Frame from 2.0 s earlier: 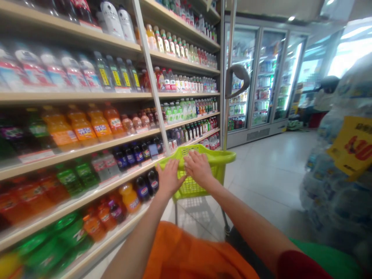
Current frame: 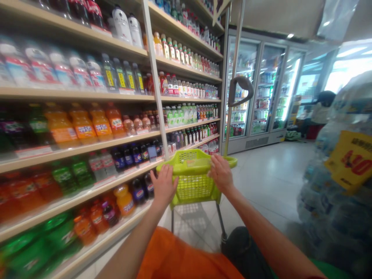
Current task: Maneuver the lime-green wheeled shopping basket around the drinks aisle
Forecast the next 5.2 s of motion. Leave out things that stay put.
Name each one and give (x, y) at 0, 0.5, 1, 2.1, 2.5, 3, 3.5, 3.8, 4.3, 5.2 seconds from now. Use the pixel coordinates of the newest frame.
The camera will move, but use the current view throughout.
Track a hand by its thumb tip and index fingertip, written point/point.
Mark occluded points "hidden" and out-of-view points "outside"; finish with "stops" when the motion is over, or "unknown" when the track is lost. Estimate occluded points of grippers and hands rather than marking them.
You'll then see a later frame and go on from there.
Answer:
small white wipe: hidden hidden (211, 163) (230, 162) (233, 166) hidden hidden hidden hidden hidden
left hand: (176, 176)/(174, 166) (177, 177)/(176, 167) (181, 175)/(182, 167) (218, 179)/(212, 171) (217, 178)/(213, 169) (209, 186)/(207, 171) (203, 191)/(200, 174) unknown
right hand: (214, 166)/(211, 156) (210, 164)/(208, 155) (212, 162)/(210, 154) (236, 165)/(232, 157) (237, 170)/(232, 160) (232, 166)/(228, 160) (232, 171)/(227, 162) (222, 174)/(214, 168) (226, 195)/(217, 189) (216, 208)/(215, 191)

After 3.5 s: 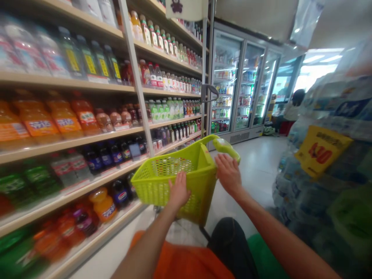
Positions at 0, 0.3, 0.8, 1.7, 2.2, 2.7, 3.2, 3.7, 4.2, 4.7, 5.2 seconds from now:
right hand: (217, 167)/(212, 158) (208, 171)/(199, 165) (212, 192)/(202, 187) (201, 206)/(200, 190) (214, 190)/(204, 185) (212, 192)/(203, 186) (197, 189)/(188, 183) (183, 188)/(174, 182) (163, 196)/(154, 192) (135, 198)/(128, 194) (141, 207)/(136, 200)

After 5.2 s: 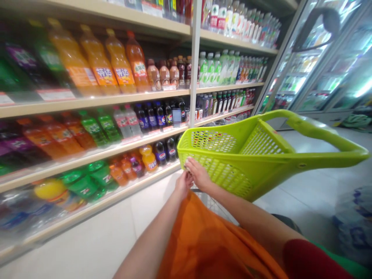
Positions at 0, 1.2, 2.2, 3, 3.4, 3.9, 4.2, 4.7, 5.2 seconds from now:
lime-green wheeled shopping basket: (241, 157) (239, 157) (232, 157) (238, 155) (238, 154) (240, 154) (238, 152) (245, 157) (250, 157)
small white wipe: (187, 168) (191, 175) (209, 172) (226, 168) (234, 166) (256, 169) (267, 166) (289, 160) (319, 152)
left hand: (188, 168)/(193, 171) (189, 164)/(195, 167) (209, 171)/(210, 164) (213, 174)/(214, 166) (212, 183)/(213, 168) (227, 185)/(232, 170) (240, 187)/(247, 172) (233, 172)/(232, 153) (238, 178)/(235, 157)
right hand: (189, 172)/(185, 165) (194, 180)/(187, 169) (213, 172)/(209, 163) (224, 171)/(217, 165) (231, 180)/(223, 174) (253, 184)/(244, 177) (255, 186)/(247, 181) (289, 161)/(290, 147) (319, 156)/(315, 146)

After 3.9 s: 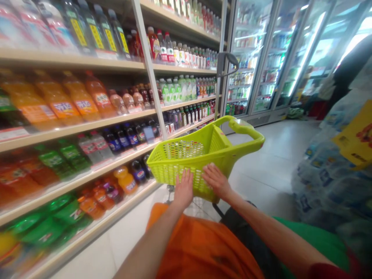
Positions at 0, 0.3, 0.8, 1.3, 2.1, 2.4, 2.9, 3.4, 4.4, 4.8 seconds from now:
lime-green wheeled shopping basket: (196, 157) (194, 156) (197, 160) (200, 159) (205, 159) stops
small white wipe: (209, 167) (214, 163) (223, 155) (238, 145) hidden hidden (216, 159) (200, 160) (162, 164) (160, 164)
left hand: (189, 186)/(193, 173) (199, 185)/(203, 171) (191, 174)/(189, 158) (195, 178)/(192, 161) (194, 180)/(193, 162) (196, 179)/(195, 162) (217, 161)/(216, 154) (199, 168)/(202, 158) (161, 170)/(166, 161) (159, 172)/(164, 162)
right hand: (208, 180)/(201, 176) (211, 181)/(205, 179) (223, 155)/(222, 145) (238, 148)/(236, 142) (214, 158)/(210, 152) (217, 158)/(216, 151) (220, 166)/(220, 151) (212, 166)/(210, 156) (212, 168)/(208, 158) (221, 162)/(217, 152)

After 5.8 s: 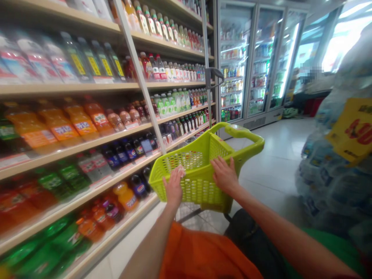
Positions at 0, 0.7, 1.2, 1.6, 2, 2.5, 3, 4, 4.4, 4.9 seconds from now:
small white wipe: (181, 171) (185, 171) (186, 176) (199, 165) (199, 164) (226, 151) (227, 150) (222, 153) (215, 157) (222, 153)
left hand: (176, 182)/(182, 170) (181, 180)/(186, 169) (188, 184)/(184, 169) (185, 188)/(184, 171) (184, 187)/(184, 171) (185, 187)/(184, 171) (180, 187)/(181, 172) (179, 192)/(176, 175) (176, 193)/(174, 176) (172, 193)/(169, 177)
right hand: (215, 172)/(210, 161) (211, 175)/(206, 164) (186, 180)/(186, 169) (201, 172)/(195, 167) (200, 169)/(196, 166) (230, 155)/(225, 151) (232, 154)/(226, 150) (225, 160)/(219, 156) (217, 164)/(211, 159) (224, 162)/(218, 157)

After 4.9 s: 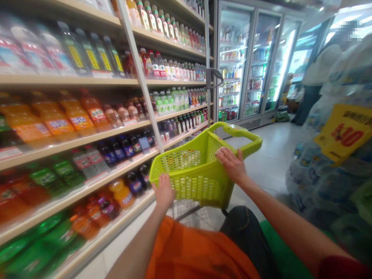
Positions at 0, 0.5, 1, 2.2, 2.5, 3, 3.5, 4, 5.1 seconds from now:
lime-green wheeled shopping basket: (199, 167) (201, 165) (201, 162) (199, 160) stops
small white wipe: (220, 152) (206, 158) (194, 163) (194, 173) (194, 173) (196, 173) (197, 174) (192, 174) (191, 178)
left hand: (170, 191)/(167, 175) (174, 192)/(172, 174) (174, 193)/(172, 177) (180, 194)/(181, 179) (184, 193)/(184, 178) (189, 194)/(188, 178) (187, 193)/(188, 178) (183, 189)/(184, 175) (188, 182)/(191, 174)
right hand: (221, 160)/(216, 156) (207, 166)/(201, 161) (195, 169)/(191, 165) (198, 176)/(192, 172) (199, 183)/(193, 178) (208, 183)/(202, 176) (201, 184)/(195, 176) (196, 185)/(190, 176) (215, 187)/(209, 176)

